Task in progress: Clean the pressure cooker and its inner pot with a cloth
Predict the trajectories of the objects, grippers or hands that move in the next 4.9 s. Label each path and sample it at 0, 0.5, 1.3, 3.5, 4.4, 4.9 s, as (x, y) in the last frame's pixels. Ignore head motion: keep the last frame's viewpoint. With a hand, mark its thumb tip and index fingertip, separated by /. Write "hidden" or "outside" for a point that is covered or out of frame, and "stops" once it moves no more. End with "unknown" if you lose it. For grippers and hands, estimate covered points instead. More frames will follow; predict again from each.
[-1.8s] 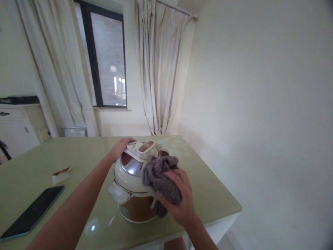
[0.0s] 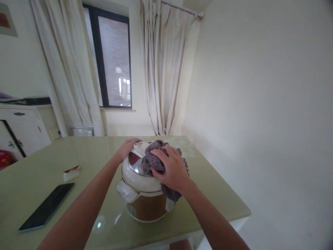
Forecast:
gray patterned cloth: (159, 162) (149, 168) (126, 169) (150, 166) (130, 163) (168, 156)
right hand: (150, 172)/(149, 155) (143, 179)/(140, 163) (123, 182)/(122, 166) (150, 177)/(150, 163) (115, 189)/(121, 170) (170, 150)/(170, 145)

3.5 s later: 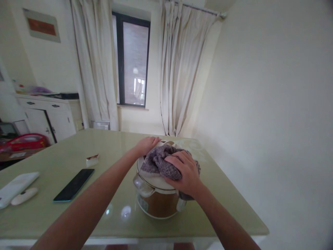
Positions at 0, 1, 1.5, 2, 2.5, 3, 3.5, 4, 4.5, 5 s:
gray patterned cloth: (165, 162) (146, 157) (181, 156) (181, 156) (188, 146) (188, 153) (189, 151) (190, 155) (154, 157) (188, 163)
right hand: (165, 173)/(166, 159) (133, 179)/(138, 162) (184, 150)/(184, 145) (171, 164)/(181, 149) (184, 145)/(186, 139) (181, 153)/(182, 146) (184, 152)/(185, 147) (184, 155)/(187, 149) (132, 171)/(138, 155) (189, 164)/(193, 153)

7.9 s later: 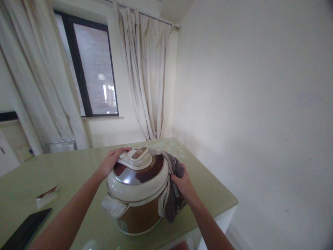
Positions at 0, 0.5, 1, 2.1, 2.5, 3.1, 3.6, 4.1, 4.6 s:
gray patterned cloth: (174, 186) (173, 187) (171, 186) (166, 170) (158, 158) (161, 158) (160, 157) (147, 173) (135, 232)
left hand: (125, 148)/(131, 151) (125, 147)/(131, 150) (125, 147)/(131, 150) (133, 153)/(134, 152) (132, 152)/(129, 153) (128, 153)/(128, 155) (130, 158)/(132, 160) (131, 158)/(134, 159) (117, 186)/(124, 169)
right hand: (171, 175)/(173, 166) (170, 177)/(174, 168) (168, 191)/(178, 177) (167, 169)/(165, 156) (158, 162)/(157, 149) (161, 157)/(160, 150) (161, 158)/(160, 150) (146, 186)/(144, 168) outside

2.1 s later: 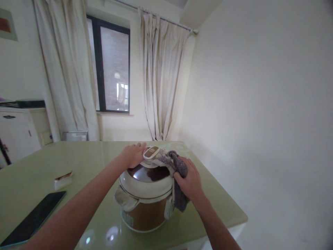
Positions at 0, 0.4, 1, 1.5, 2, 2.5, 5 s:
gray patterned cloth: (176, 172) (169, 159) (172, 159) (171, 158) (159, 172) (141, 228) (143, 224)
left hand: (145, 151)/(145, 150) (145, 149)/(141, 150) (141, 150)/(140, 152) (143, 155)/(144, 157) (144, 155)/(146, 157) (130, 179)/(137, 164) (127, 217)/(127, 191)
right hand: (177, 171)/(176, 158) (169, 163)/(169, 150) (171, 158)/(171, 151) (172, 159)/(171, 152) (157, 185)/(156, 166) (137, 248)/(131, 246) (117, 245)/(112, 224)

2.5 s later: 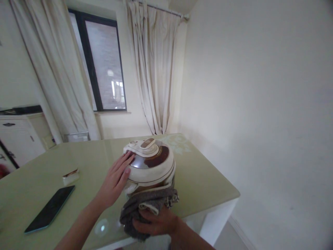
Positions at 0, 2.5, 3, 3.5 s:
gray patterned cloth: (144, 208) (145, 206) (128, 217) (129, 207)
left hand: (129, 169)/(134, 155) (128, 199)/(127, 178) (137, 220)/(126, 195) (124, 204)/(110, 190)
right hand: (141, 224)/(136, 222) (124, 224)/(118, 208) (121, 235)/(115, 214) (135, 147)/(140, 147)

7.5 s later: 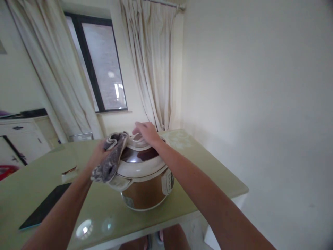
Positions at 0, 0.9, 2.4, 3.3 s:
gray patterned cloth: (110, 158) (119, 162) (130, 213) (123, 179)
white and gold pressure cooker: (145, 172) (145, 172) (141, 181) (142, 172)
left hand: (117, 143)/(117, 140) (124, 147)/(123, 139) (128, 205)/(123, 200) (117, 167)/(113, 160)
right hand: (134, 122)/(133, 134) (141, 118)/(135, 129) (130, 138)/(136, 136) (124, 137)/(138, 130)

